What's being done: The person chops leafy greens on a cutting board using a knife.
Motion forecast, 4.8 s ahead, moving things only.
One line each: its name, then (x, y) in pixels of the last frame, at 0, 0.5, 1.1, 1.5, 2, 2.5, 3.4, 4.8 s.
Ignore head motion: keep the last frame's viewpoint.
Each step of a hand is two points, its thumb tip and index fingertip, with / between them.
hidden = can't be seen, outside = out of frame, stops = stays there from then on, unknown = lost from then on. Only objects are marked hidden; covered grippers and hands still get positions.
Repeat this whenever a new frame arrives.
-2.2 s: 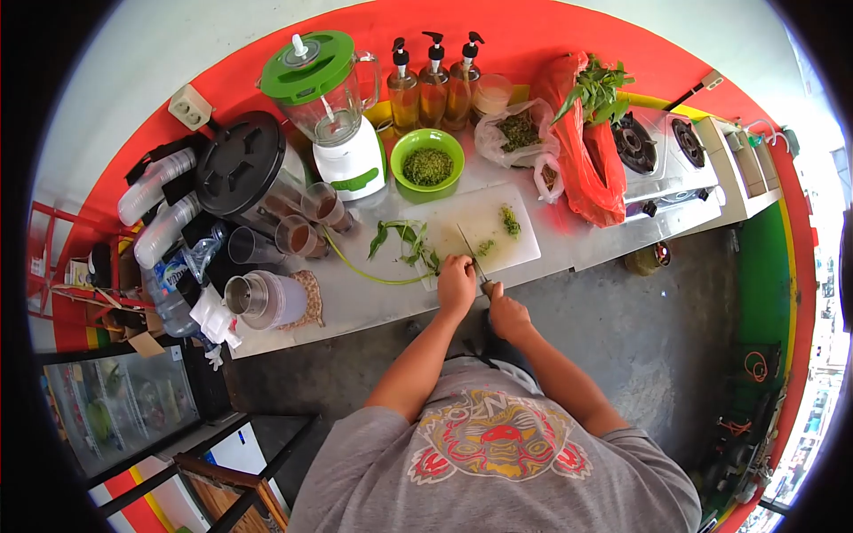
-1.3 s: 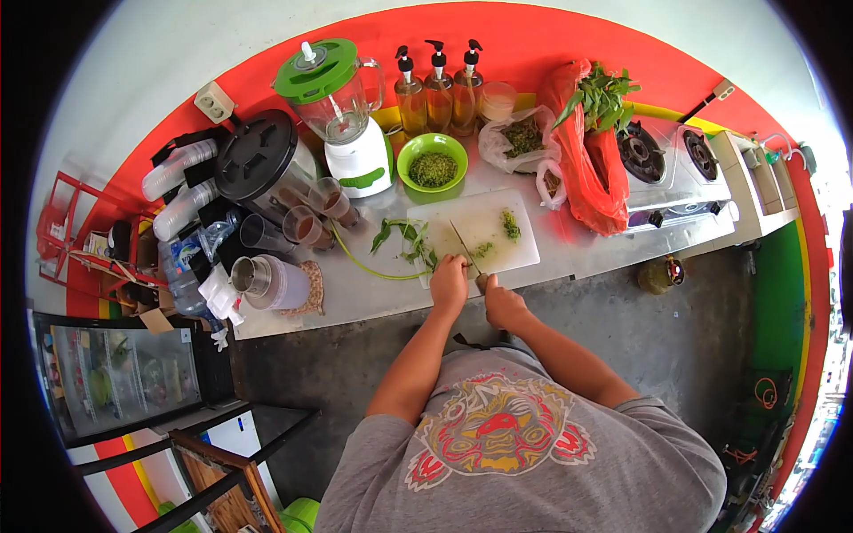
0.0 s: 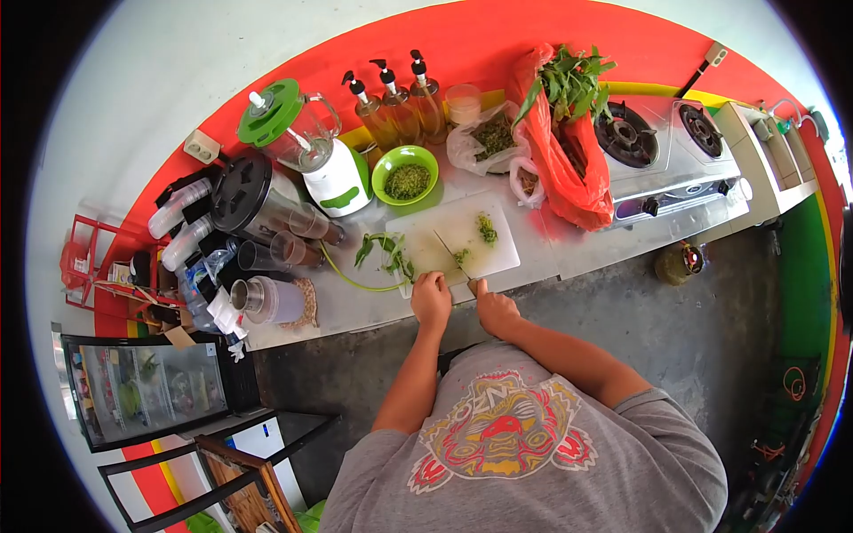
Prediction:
kitchen knife with wooden handle: (457, 260) (487, 250) (468, 259) (469, 260) (468, 259) (465, 263) (461, 264) (456, 264)
small heap of chopped greens: (461, 256) (484, 235) hidden hidden hidden hidden hidden hidden
left hand: (441, 278)/(441, 276) (454, 272)/(454, 270) (457, 279)/(460, 269) (453, 284)/(461, 270) (453, 284)/(460, 271) (452, 282)/(459, 270) (451, 279)/(454, 269) (449, 279)/(449, 274)
right hand: (486, 311)/(487, 289) (509, 297)/(511, 274) (485, 310)/(493, 289) (492, 307)/(496, 290) (492, 310)/(496, 287) (491, 314)/(494, 291) (486, 317)/(489, 293) (482, 316)/(484, 291)

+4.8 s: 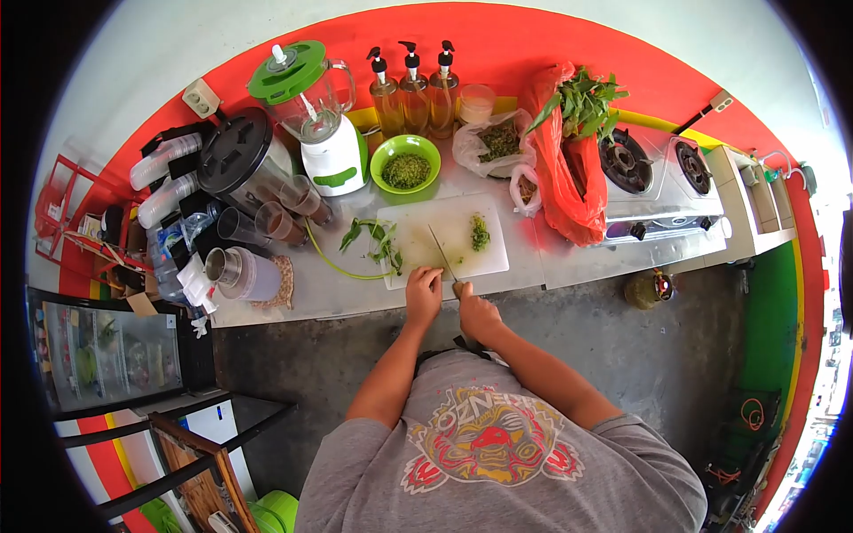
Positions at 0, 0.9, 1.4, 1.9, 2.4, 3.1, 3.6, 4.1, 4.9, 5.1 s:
kitchen knife with wooden handle: (446, 261) (443, 260) (442, 264) (443, 269) (443, 268) (441, 271) (439, 269) (483, 255) (456, 270) (458, 273)
right hand: (467, 316)/(471, 292) (466, 314)/(469, 292) (465, 319)/(469, 297) (465, 322)/(469, 300) (465, 322)/(470, 298) (470, 322)/(472, 300) (464, 318)/(468, 298) (489, 301)/(502, 287) (478, 299)/(483, 300) (479, 304)/(484, 304)

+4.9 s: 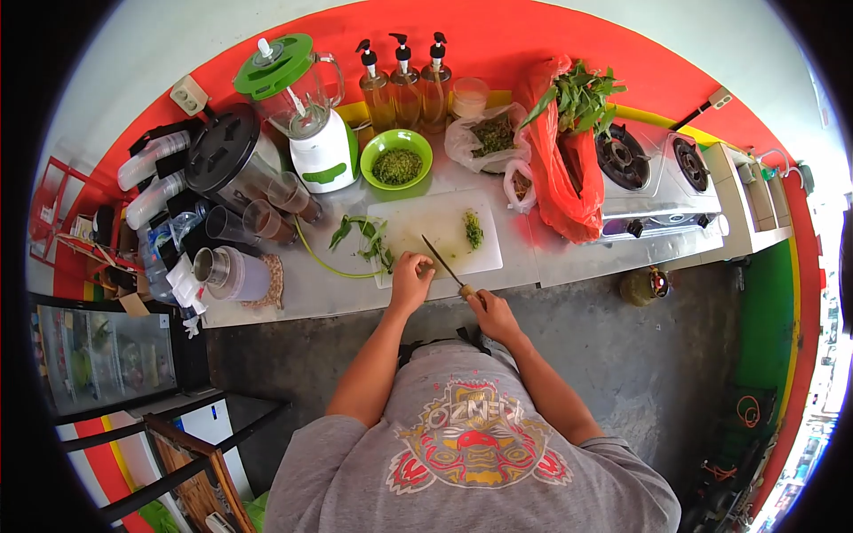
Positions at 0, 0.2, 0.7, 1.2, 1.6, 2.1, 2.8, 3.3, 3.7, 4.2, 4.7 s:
kitchen knife with wooden handle: (448, 268) (450, 271) (448, 271) (446, 268) (439, 261) (436, 261) (439, 270) (432, 278) (464, 262) (465, 257) (450, 261)
left hand: (433, 270)/(429, 264) (432, 271)/(428, 266) (431, 272)/(428, 268) (431, 266)/(426, 265) (429, 267)/(427, 267) (430, 269)/(425, 266) (428, 268)/(426, 266) (415, 262)/(410, 263) (419, 265)/(414, 266) (398, 267)/(390, 261) (382, 274)/(377, 269)
right hand: (471, 298)/(476, 299) (472, 303)/(477, 303) (467, 300)/(476, 304) (468, 296)/(476, 301) (459, 290)/(468, 296) (454, 291)/(463, 301) (455, 301)/(462, 308) (455, 307)/(464, 307) (482, 292)/(491, 295) (485, 285)/(491, 292) (473, 290)/(478, 300)

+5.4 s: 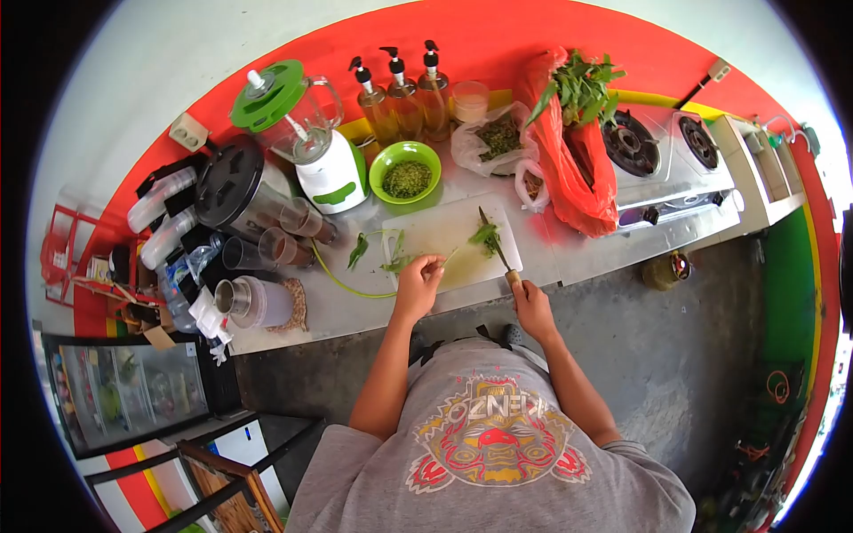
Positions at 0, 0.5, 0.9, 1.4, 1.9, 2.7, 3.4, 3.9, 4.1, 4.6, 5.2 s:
kitchen knife with wooden handle: (501, 253) (486, 261) (482, 271) (473, 237) (458, 177) (462, 215) (432, 237) (439, 233) (440, 238) stops
leafy green sprig: (462, 247) (438, 266) (430, 248) (448, 225) (466, 242) (415, 233) (403, 236) (417, 238) (419, 240) stops
left hand: (442, 271)/(444, 261) (408, 278)/(411, 267) (401, 244)/(396, 234) (418, 225)/(412, 222) (465, 264)/(464, 255) (427, 245)/(429, 236) (424, 245)/(420, 237) (440, 251)/(432, 238) (444, 256)/(437, 238) (448, 265)/(439, 243) (435, 257)/(439, 253)
right hand: (516, 283)/(516, 296) (509, 290)/(512, 301) (508, 299)/(511, 303) (496, 274)/(501, 289) (468, 244)/(470, 235) (477, 257)/(477, 259) (454, 273)/(459, 290) (459, 273)/(465, 288) (460, 278)/(468, 290) stops

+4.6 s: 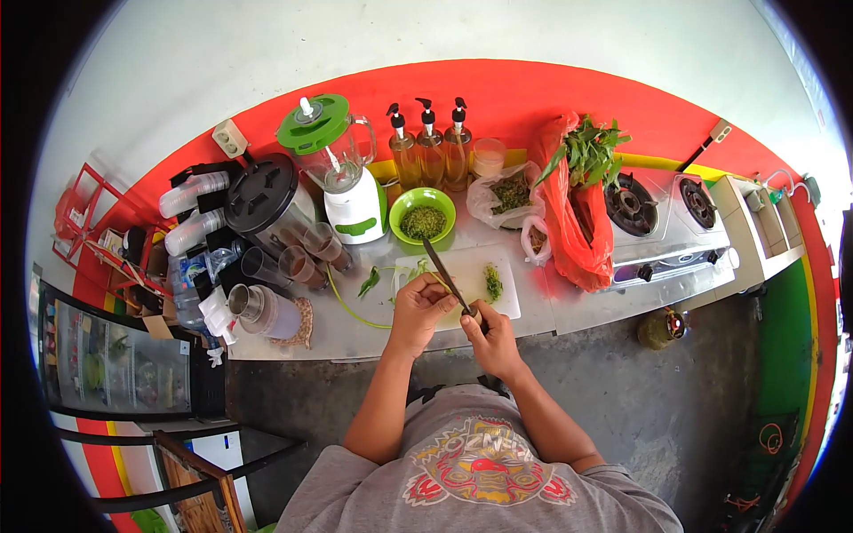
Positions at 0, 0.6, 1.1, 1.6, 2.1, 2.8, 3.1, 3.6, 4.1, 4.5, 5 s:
left hand: (455, 298)/(450, 279) (445, 290)/(448, 288) (451, 291)/(455, 294) (452, 286)/(457, 286) (460, 293)/(462, 292) (453, 292)/(451, 292) (455, 302)/(456, 299) (447, 292)/(449, 291) (450, 302)/(453, 295) (451, 292)/(457, 290) (445, 301)/(446, 299)

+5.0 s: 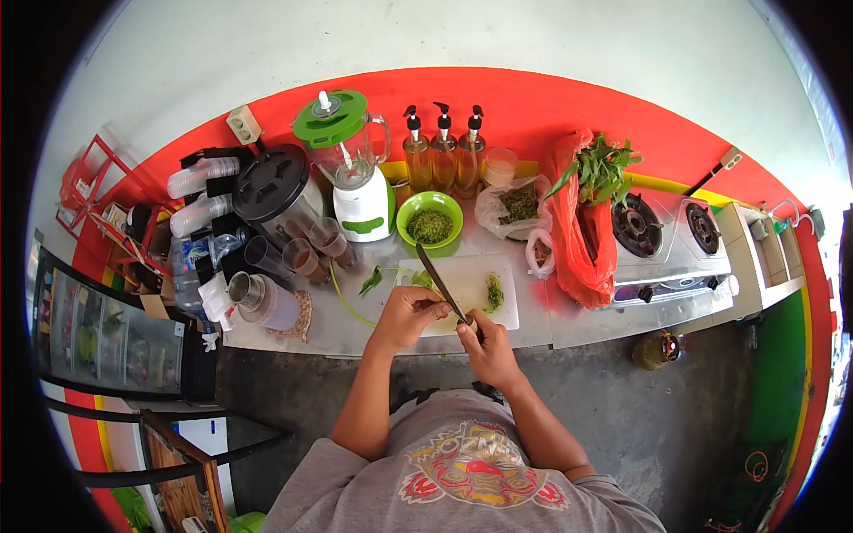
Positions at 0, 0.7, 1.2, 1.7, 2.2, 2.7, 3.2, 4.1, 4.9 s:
kitchen knife with wooden handle: (444, 289) (469, 276) (472, 269) (429, 266) (473, 276) (490, 308) (483, 316) (479, 317) (475, 313)
leafy green sprig: (429, 286) (439, 283) (449, 293) (413, 299) (431, 296) (446, 298) (417, 308) (465, 312) (464, 310)
left hand: (448, 307)/(449, 305) (447, 293)/(454, 294) (451, 304)/(456, 303) (396, 289)/(399, 284) (435, 299)/(435, 291) (445, 302)/(448, 291) (411, 312)/(417, 299) (462, 311)/(461, 309) (460, 310)/(460, 311)
right hand: (459, 326)/(466, 333) (468, 317)/(478, 322) (465, 308)/(471, 314) (434, 301)/(440, 302) (477, 310)/(485, 304) (491, 342)/(500, 341) (486, 347)/(493, 348) (480, 350)/(495, 347) (483, 352)/(491, 339)

